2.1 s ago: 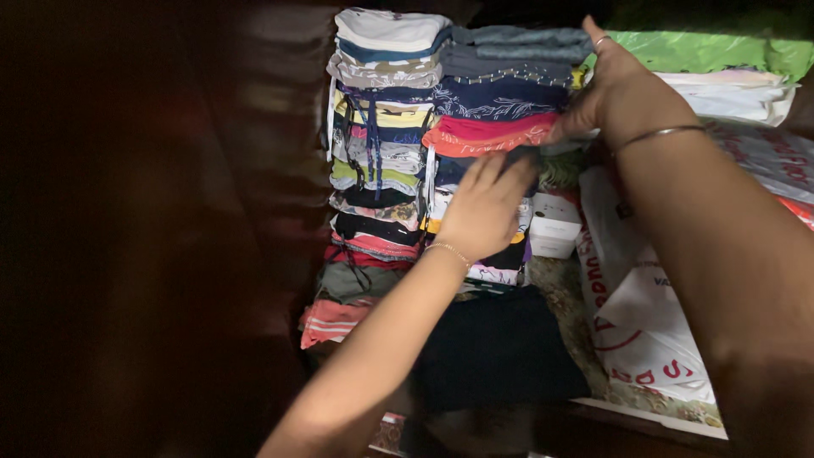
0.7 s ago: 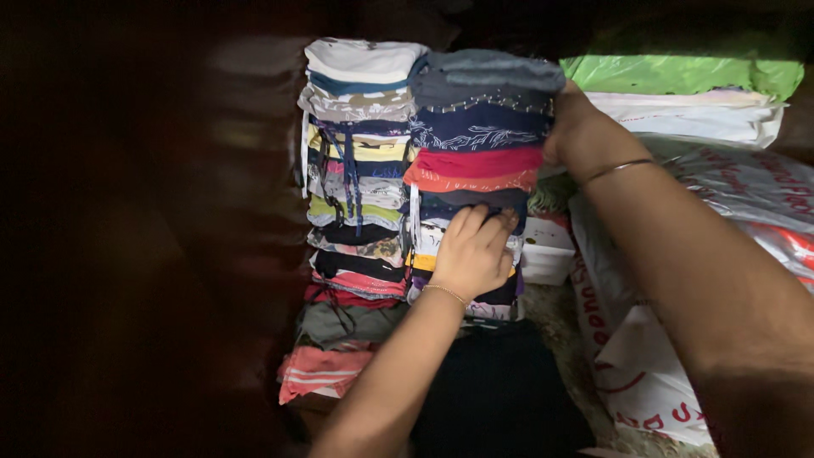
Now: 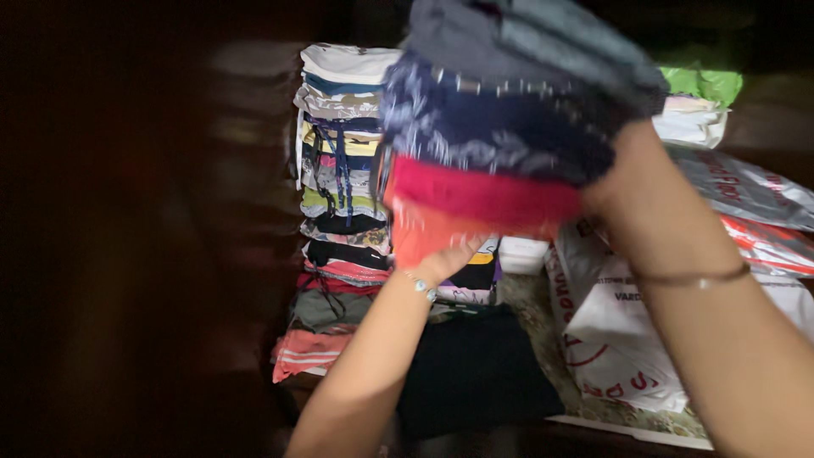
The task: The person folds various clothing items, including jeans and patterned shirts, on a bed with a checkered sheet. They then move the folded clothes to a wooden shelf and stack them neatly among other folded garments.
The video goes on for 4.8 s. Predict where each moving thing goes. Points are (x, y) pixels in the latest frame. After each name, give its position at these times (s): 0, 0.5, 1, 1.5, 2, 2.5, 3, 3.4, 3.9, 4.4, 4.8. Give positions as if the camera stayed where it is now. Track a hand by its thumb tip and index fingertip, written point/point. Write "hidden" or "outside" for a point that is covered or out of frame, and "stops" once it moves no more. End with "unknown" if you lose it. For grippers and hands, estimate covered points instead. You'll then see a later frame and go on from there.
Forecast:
bundle of folded grey, navy, red and orange clothes: (509, 127) (454, 264) hidden hidden hidden hidden (425, 338) (414, 329) (424, 334) (436, 337) (440, 345)
folded dark teal garment: (473, 371) (473, 371) (473, 371) (522, 327) (579, 282) (506, 81) (435, 135) (429, 138) (427, 149) stops
right hand: (587, 60)/(529, 72) (527, 218)/(492, 234) (531, 333)/(545, 337) (488, 342)/(483, 346) (609, 274)/(612, 243) (569, 32)/(544, 23) (459, 83)/(452, 84) (462, 70)/(453, 77) (431, 138)/(422, 115) (431, 166)/(433, 140) (397, 150)/(415, 142)

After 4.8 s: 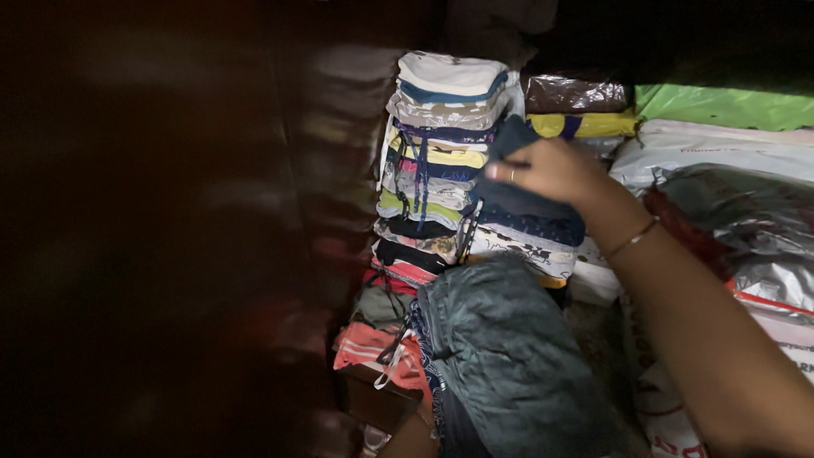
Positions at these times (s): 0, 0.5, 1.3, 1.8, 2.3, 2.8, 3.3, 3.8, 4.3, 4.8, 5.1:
bundle of folded grey, navy, red and orange clothes: (511, 359) (532, 385) (620, 190) (601, 143) (576, 137) (587, 134) (576, 131) (571, 134) (578, 145) (575, 147) (578, 141)
folded dark teal garment: (524, 178) (599, 197) stops
left hand: (516, 335)/(537, 340) (531, 324)/(553, 330) (544, 148)/(565, 153) (517, 57)/(540, 73) (555, 63)/(549, 73) (612, 172)/(606, 90) (591, 227)/(588, 166) (603, 243)/(595, 176) (608, 256)/(598, 188) (610, 258)/(604, 193) (608, 250)/(604, 184)
right hand: (497, 175)/(511, 169) (533, 307)/(545, 245) (711, 122)/(679, 129) (665, 44)/(643, 52) (601, 121)/(594, 109) (601, 130)/(598, 120) (604, 104)/(598, 103) (586, 100)/(582, 100) (574, 90)/(571, 85) (552, 109)/(538, 111) (539, 86)/(542, 75)

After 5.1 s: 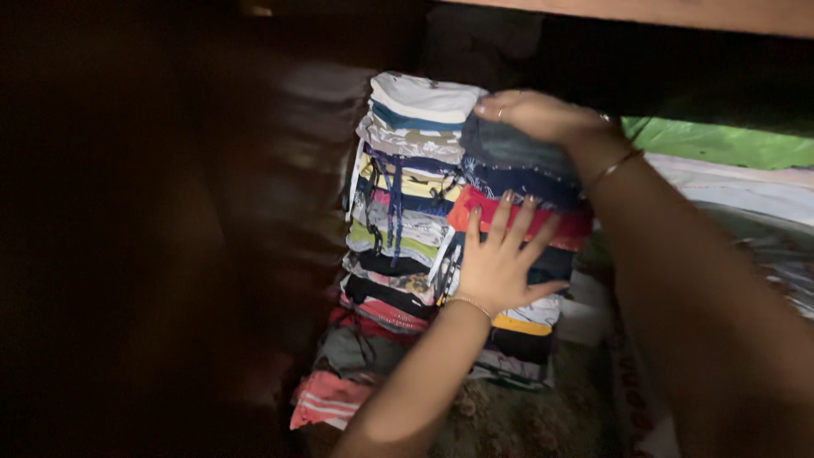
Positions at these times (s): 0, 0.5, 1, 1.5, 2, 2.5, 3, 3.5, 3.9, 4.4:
bundle of folded grey, navy, red and orange clothes: (524, 172) (516, 147) (536, 164) (536, 164) (536, 164) hidden hidden hidden hidden hidden
left hand: (561, 286)/(553, 216) (546, 271)/(527, 209) (521, 364)/(527, 297) (564, 415)/(556, 339) outside outside unknown
right hand: (481, 110)/(484, 97) (530, 66)/(518, 75) (617, 110)/(563, 117) (614, 240)/(594, 225) outside outside unknown

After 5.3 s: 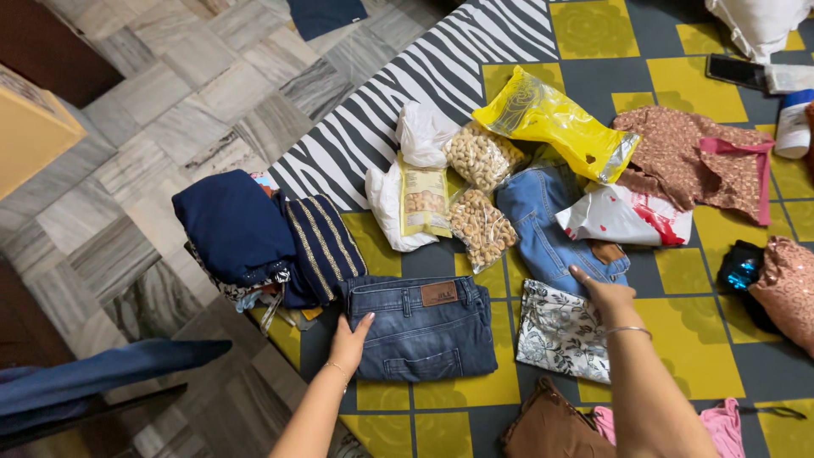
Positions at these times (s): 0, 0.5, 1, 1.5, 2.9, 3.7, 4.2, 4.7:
folded dark blue jeans: (420, 328) (419, 332) (411, 333) (412, 330) (377, 371) stops
folded light blue jeans: (557, 226) (587, 230) (676, 273) (656, 305) (676, 284) stops
folded white floral garment: (562, 331) (562, 331) (562, 331) (562, 331) (484, 337) (499, 310) (540, 318) (540, 318)
left hand: (370, 318)/(354, 312) (374, 318)/(352, 313) (367, 316)/(342, 314) (366, 315)/(344, 311) (406, 368)/(414, 319) (391, 348)/(381, 330) (338, 330)/(319, 323) (321, 307)/(312, 314)
right hand: (569, 269)/(622, 293) (617, 246)/(616, 249) (780, 281)/(792, 264) (579, 311)/(606, 286) (508, 375)/(490, 339) (535, 318)/(538, 307) (457, 299)/(470, 288) (338, 264)/(344, 269)

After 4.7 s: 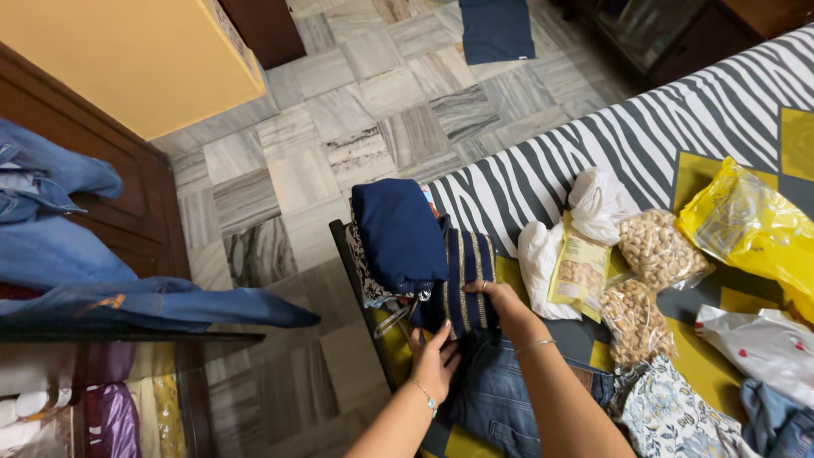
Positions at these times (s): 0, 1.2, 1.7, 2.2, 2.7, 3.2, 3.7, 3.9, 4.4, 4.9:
navy top with gold stripes: (460, 280) (554, 393) (547, 394) (529, 409) (539, 440) (651, 386) (536, 442) (541, 426) (546, 402) (566, 424)
left hand: (445, 325)/(421, 325) (517, 383)/(503, 351) (521, 378)/(496, 343) (489, 385)/(484, 368) (499, 424)/(494, 399) (557, 366)/(619, 351) outside (476, 433)/(488, 409) (500, 376)/(483, 335) (505, 388)/(519, 357)
right hand: (471, 288)/(468, 294) (589, 405)/(621, 395) (589, 403)/(612, 413) (550, 411)/(573, 392) (566, 451)/(555, 422) (748, 440)/(712, 374) outside outside/(576, 451) (577, 386)/(614, 393) (593, 415)/(634, 403)

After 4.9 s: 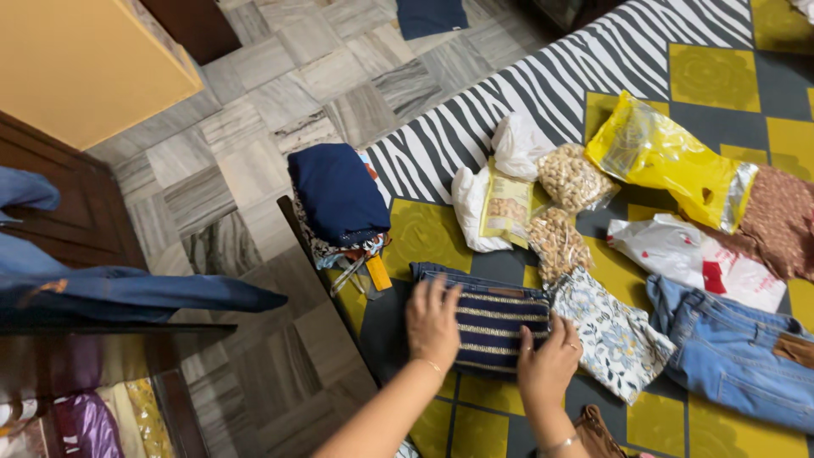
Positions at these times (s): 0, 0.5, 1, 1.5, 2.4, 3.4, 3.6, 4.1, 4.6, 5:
navy top with gold stripes: (493, 328) (484, 316) (477, 318) (469, 312) (550, 238) stops
navy top with sparkly studs: (338, 192) (338, 192) (344, 186) (349, 191) (373, 230) (474, 328) (471, 335) (505, 290) (472, 316) (470, 335)
left hand: (448, 314)/(457, 286) (482, 328)/(480, 288) (336, 201)/(305, 202) (347, 193)/(344, 192) (368, 263)/(386, 236) (443, 312)/(436, 275) (439, 321)/(444, 299) (425, 261)/(471, 231) (399, 358)/(440, 355) (413, 400)/(415, 389)
right hand: (522, 324)/(555, 308) (487, 322)/(498, 289) (430, 295)/(446, 268) (425, 348)/(457, 300) (490, 276)/(445, 268) (496, 325)/(509, 278) (506, 337)/(505, 312) (587, 287)/(571, 253) (556, 390)/(510, 360) (524, 415)/(502, 397)

